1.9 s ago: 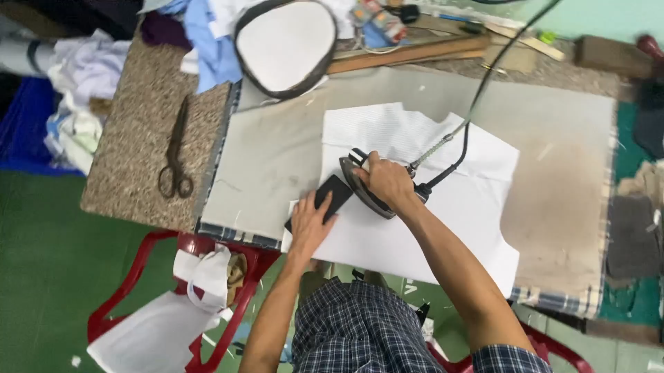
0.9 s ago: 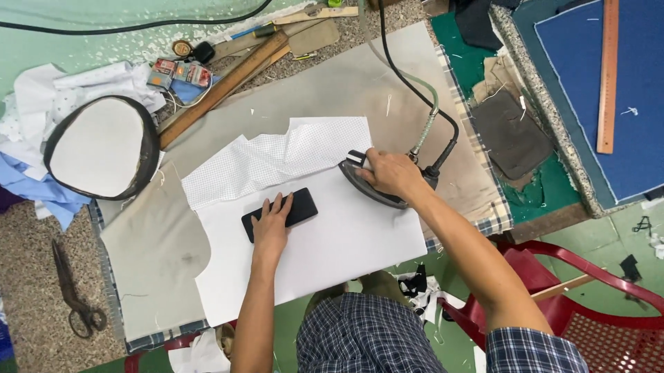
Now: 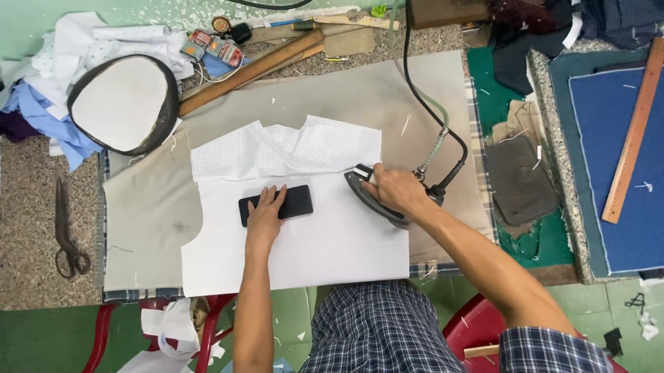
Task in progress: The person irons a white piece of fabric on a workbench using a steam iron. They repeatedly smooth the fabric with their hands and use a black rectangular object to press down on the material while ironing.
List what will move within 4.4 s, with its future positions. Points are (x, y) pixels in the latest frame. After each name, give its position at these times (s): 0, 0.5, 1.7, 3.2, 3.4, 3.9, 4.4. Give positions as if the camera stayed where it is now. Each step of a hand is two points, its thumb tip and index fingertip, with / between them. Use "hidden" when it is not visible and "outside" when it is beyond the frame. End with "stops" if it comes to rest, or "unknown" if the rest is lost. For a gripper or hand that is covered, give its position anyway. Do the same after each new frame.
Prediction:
steam iron: (382, 198) (454, 192) (445, 194) (380, 245) (382, 244) stops
black rectangular block: (276, 205) (366, 196) (290, 243) (246, 240) stops
left hand: (280, 222)/(285, 187) (369, 211)/(369, 181) (304, 254)/(288, 237) (264, 238)/(244, 225) stops
right hand: (365, 186)/(381, 180) (450, 182)/(465, 165) (433, 181)/(443, 169) (372, 227)/(393, 225) (373, 226)/(394, 225) (374, 231)/(393, 224) (379, 228)/(396, 221)

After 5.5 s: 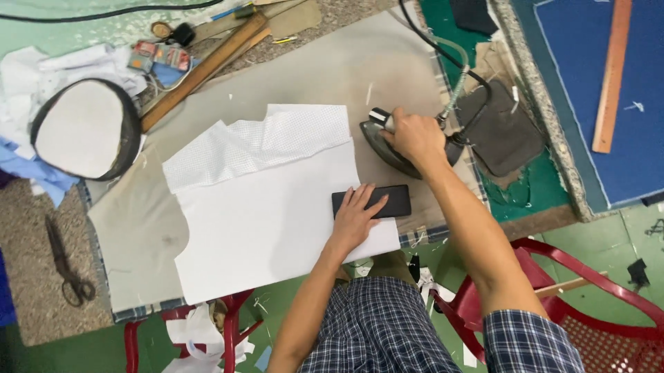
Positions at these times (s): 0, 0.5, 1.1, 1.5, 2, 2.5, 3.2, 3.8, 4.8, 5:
steam iron: (399, 145) (396, 148) (394, 150) (394, 150) (394, 150) (394, 150) (394, 150) (399, 157) (203, 263) (183, 268)
black rectangular block: (371, 203) (181, 243) (136, 258) stops
white shirt fabric piece: (276, 202) (276, 202) (267, 207) (267, 206) (270, 215) (274, 228) (265, 222) stops
left hand: (378, 219)/(388, 197) (196, 247)/(178, 230) (239, 219)/(218, 201) (241, 220)/(222, 202) (249, 249)/(231, 230) (253, 247)/(238, 231) (304, 241)/(290, 217) (329, 240)/(313, 218) (186, 279)/(162, 274) (189, 286)/(163, 279)
right hand: (386, 136)/(400, 125) (384, 130)/(410, 120) (286, 213)/(285, 186) (286, 217)/(289, 190) (295, 242)/(298, 214) (289, 264)/(284, 241) (414, 171)/(416, 140) (385, 144)/(397, 124) (177, 268)/(195, 251) (156, 272)/(176, 255)

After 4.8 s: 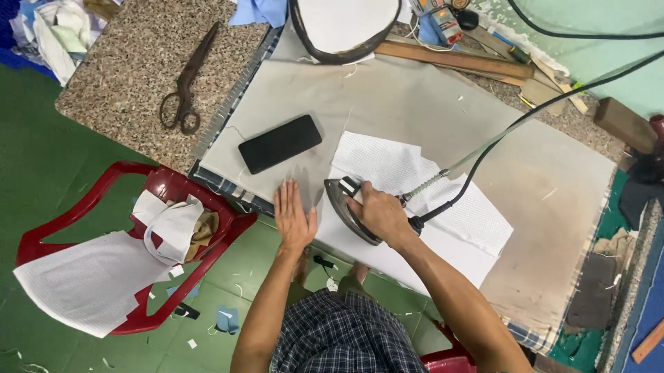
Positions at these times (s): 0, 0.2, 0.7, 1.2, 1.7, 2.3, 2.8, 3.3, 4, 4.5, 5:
steam iron: (361, 211) (343, 201) (356, 212) (456, 287) (482, 294) (491, 295) (500, 295) (539, 285) (563, 280) stops
black rectangular block: (280, 144) (280, 144) (283, 143) (374, 236) (434, 257) (435, 257) (435, 256) (469, 278) (359, 216) (277, 146) (274, 143)
white shirt fabric piece: (415, 212) (415, 212) (415, 212) (415, 212) (415, 212) (415, 212) (415, 212) (415, 212) (415, 212) (397, 219) (395, 219)
left hand: (314, 206)/(297, 183) (313, 214)/(294, 188) (287, 161)/(278, 130) (367, 253)/(382, 226) (424, 272)/(450, 259) (428, 273)/(449, 258) (426, 273)/(451, 258) (464, 296)/(482, 277) (362, 234)/(368, 205) (289, 159)/(280, 133) (327, 194)/(316, 169)
right hand: (348, 200)/(364, 197) (330, 187)/(347, 186) (337, 202)/(353, 199) (461, 269)/(469, 274) (511, 286)/(503, 301) (521, 287)/(512, 302) (532, 286)/(526, 302) (570, 268)/(568, 283) (568, 301)/(595, 290) (445, 198)/(452, 180) (421, 297)/(421, 291)

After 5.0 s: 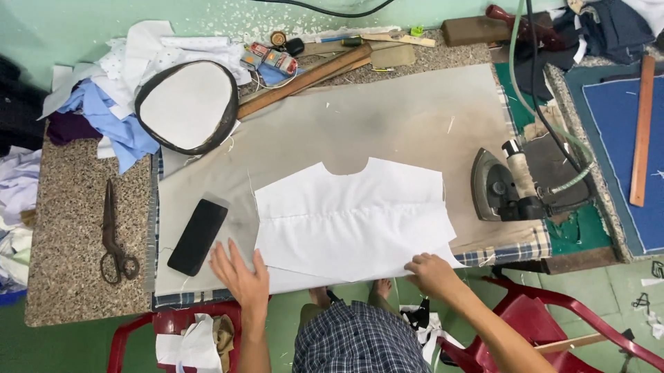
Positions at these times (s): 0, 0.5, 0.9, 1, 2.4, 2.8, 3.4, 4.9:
steam iron: (503, 186) (503, 186) (503, 186) (503, 186) (492, 193) (422, 221) (376, 213) (392, 212)
black rectangular block: (198, 237) (198, 237) (198, 237) (198, 237) (198, 237) (198, 237) (198, 237) (461, 225)
left hand: (256, 250)/(230, 239) (317, 234)/(296, 215) (319, 232)/(298, 213) (320, 231)/(300, 212) (319, 313)/(302, 299) (303, 235)/(283, 225) (298, 225)/(285, 212) (483, 223)/(481, 210)
right hand: (407, 276)/(405, 271) (390, 225)/(398, 207) (468, 219)/(485, 198) (492, 213)/(521, 190) (487, 179)/(491, 161) (410, 220)/(406, 200) (364, 214)/(368, 198) (376, 214)/(383, 202)

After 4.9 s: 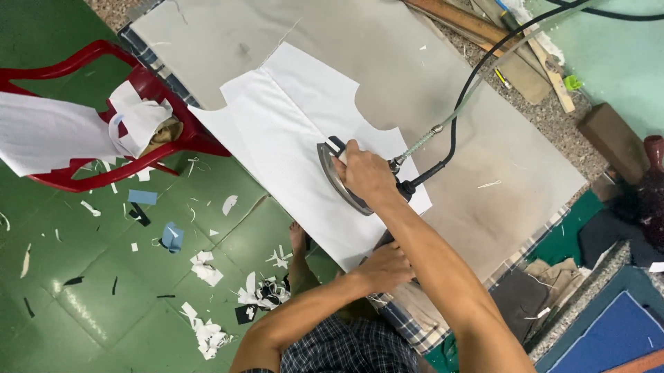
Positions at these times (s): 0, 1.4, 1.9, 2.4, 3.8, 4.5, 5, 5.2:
steam iron: (351, 178) (366, 195) (350, 178) (349, 173) (314, 122) (303, 113) (311, 127) (310, 126)
black rectangular block: (390, 259) (403, 279) (407, 260) (391, 232) stops
left hand: (408, 278)/(418, 269) (414, 292)/(436, 283) (410, 259)/(413, 253) (318, 201)/(320, 195) (264, 85)/(271, 68) (160, 111)/(144, 100) (267, 108)/(263, 88) (274, 95)/(273, 75)
right hand: (335, 161)/(352, 162) (353, 185)/(373, 183) (340, 168)/(359, 165) (339, 160)/(359, 159) (307, 110)/(330, 113) (288, 90)/(307, 83) (295, 106)/(308, 93) (293, 108)/(313, 106)

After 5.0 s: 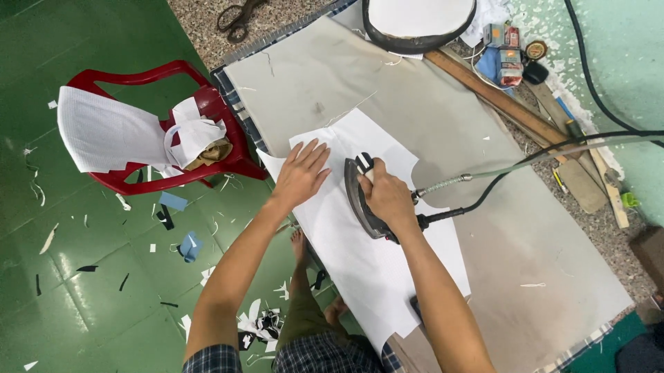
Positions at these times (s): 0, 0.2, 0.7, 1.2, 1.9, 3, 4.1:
steam iron: (370, 198) (369, 196) (360, 180) (340, 151) (331, 137) (330, 149) (326, 146)
left hand: (331, 169)/(332, 151) (337, 156)/(340, 137) (329, 147)/(336, 134) (311, 161)/(301, 136) (299, 157)/(292, 138) (294, 156)/(292, 139) (431, 369)/(464, 343)
right hand: (362, 178)/(375, 166) (359, 179)/(376, 178) (351, 167)/(370, 170) (333, 134)/(353, 138) (325, 116)/(343, 117) (321, 131)/(340, 134) (319, 128)/(336, 122)

